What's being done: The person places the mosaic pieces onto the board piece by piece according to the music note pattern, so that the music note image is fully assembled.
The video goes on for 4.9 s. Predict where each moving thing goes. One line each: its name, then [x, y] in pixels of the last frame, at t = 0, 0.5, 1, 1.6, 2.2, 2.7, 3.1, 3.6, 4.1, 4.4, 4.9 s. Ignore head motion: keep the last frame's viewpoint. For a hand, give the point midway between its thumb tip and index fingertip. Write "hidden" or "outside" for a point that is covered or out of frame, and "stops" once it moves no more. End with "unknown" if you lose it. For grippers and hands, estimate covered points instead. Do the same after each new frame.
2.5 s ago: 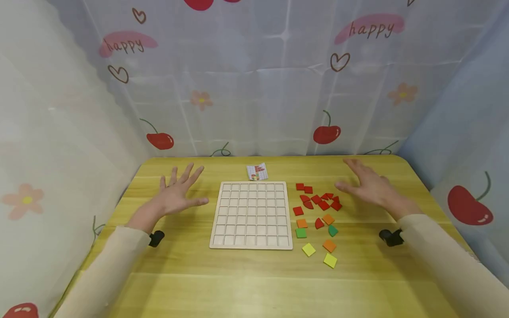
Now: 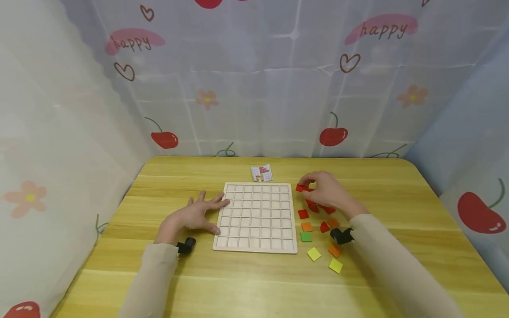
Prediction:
red square tile: [301, 188] [270, 185] [257, 187] stops
right hand: [303, 190] [272, 187] [259, 188] [260, 189] [268, 185] [283, 185] [304, 191] [331, 195] [342, 203] stops

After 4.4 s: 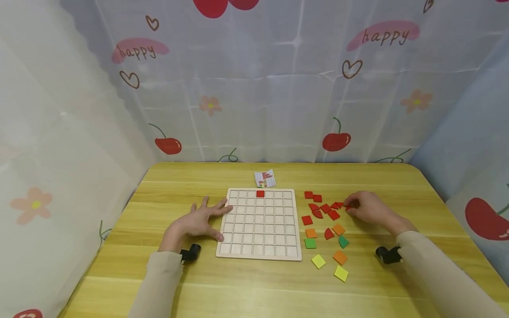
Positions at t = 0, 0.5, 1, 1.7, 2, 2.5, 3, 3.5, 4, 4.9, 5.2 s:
red triangle tile: [348, 208] [348, 206] [348, 205] [332, 196] [317, 190] [290, 187] [275, 189] [270, 190] [268, 192] stops
right hand: [347, 210] [346, 210] [347, 209] [329, 198] [313, 194] [288, 190] [271, 192] [267, 193] [267, 193] [291, 195] [305, 196]

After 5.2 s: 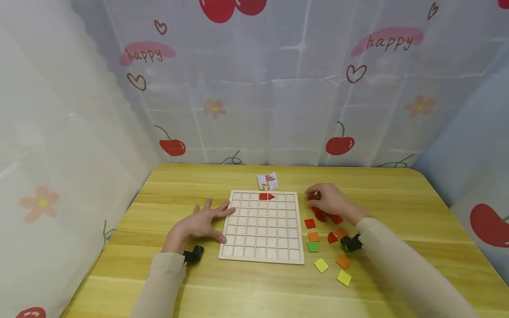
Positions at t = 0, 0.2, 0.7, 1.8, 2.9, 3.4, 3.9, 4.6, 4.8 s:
red square tile: [321, 201] [321, 201] [321, 201] [320, 200] [288, 194] [271, 199] [264, 203] stops
right hand: [308, 199] [314, 197] [322, 199] [323, 200] [290, 196] [274, 201] [267, 204] [267, 204] [271, 203]

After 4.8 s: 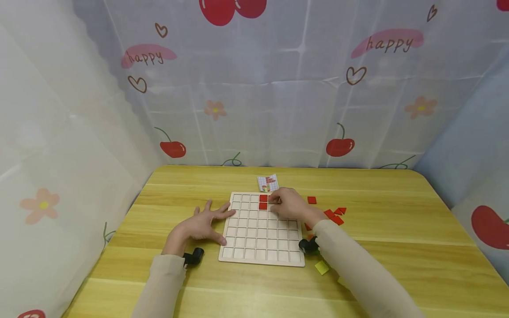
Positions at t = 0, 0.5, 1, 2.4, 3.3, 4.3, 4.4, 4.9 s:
red square tile: [312, 200] [312, 200] [312, 200] [309, 199] [284, 199] [273, 206] stops
right hand: [272, 205] [286, 203] [307, 199] [310, 200] [285, 200] [276, 206] stops

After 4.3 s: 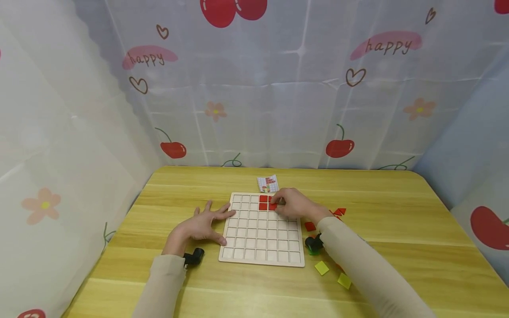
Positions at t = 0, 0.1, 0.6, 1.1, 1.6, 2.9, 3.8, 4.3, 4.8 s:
right hand: [275, 207] [275, 207] [276, 206] [291, 206] [310, 205] [346, 212] stops

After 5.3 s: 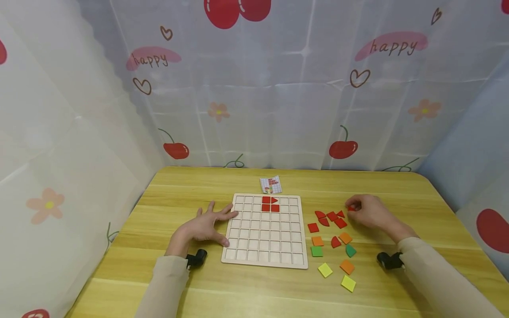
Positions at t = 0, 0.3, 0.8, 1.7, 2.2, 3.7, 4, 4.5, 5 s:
red triangle tile: [352, 208] [344, 203] [326, 200] [290, 203] [286, 206] [283, 209] stops
right hand: [349, 210] [341, 205] [323, 201] [287, 207] [282, 209] [303, 211] [316, 209] [335, 212] [342, 220]

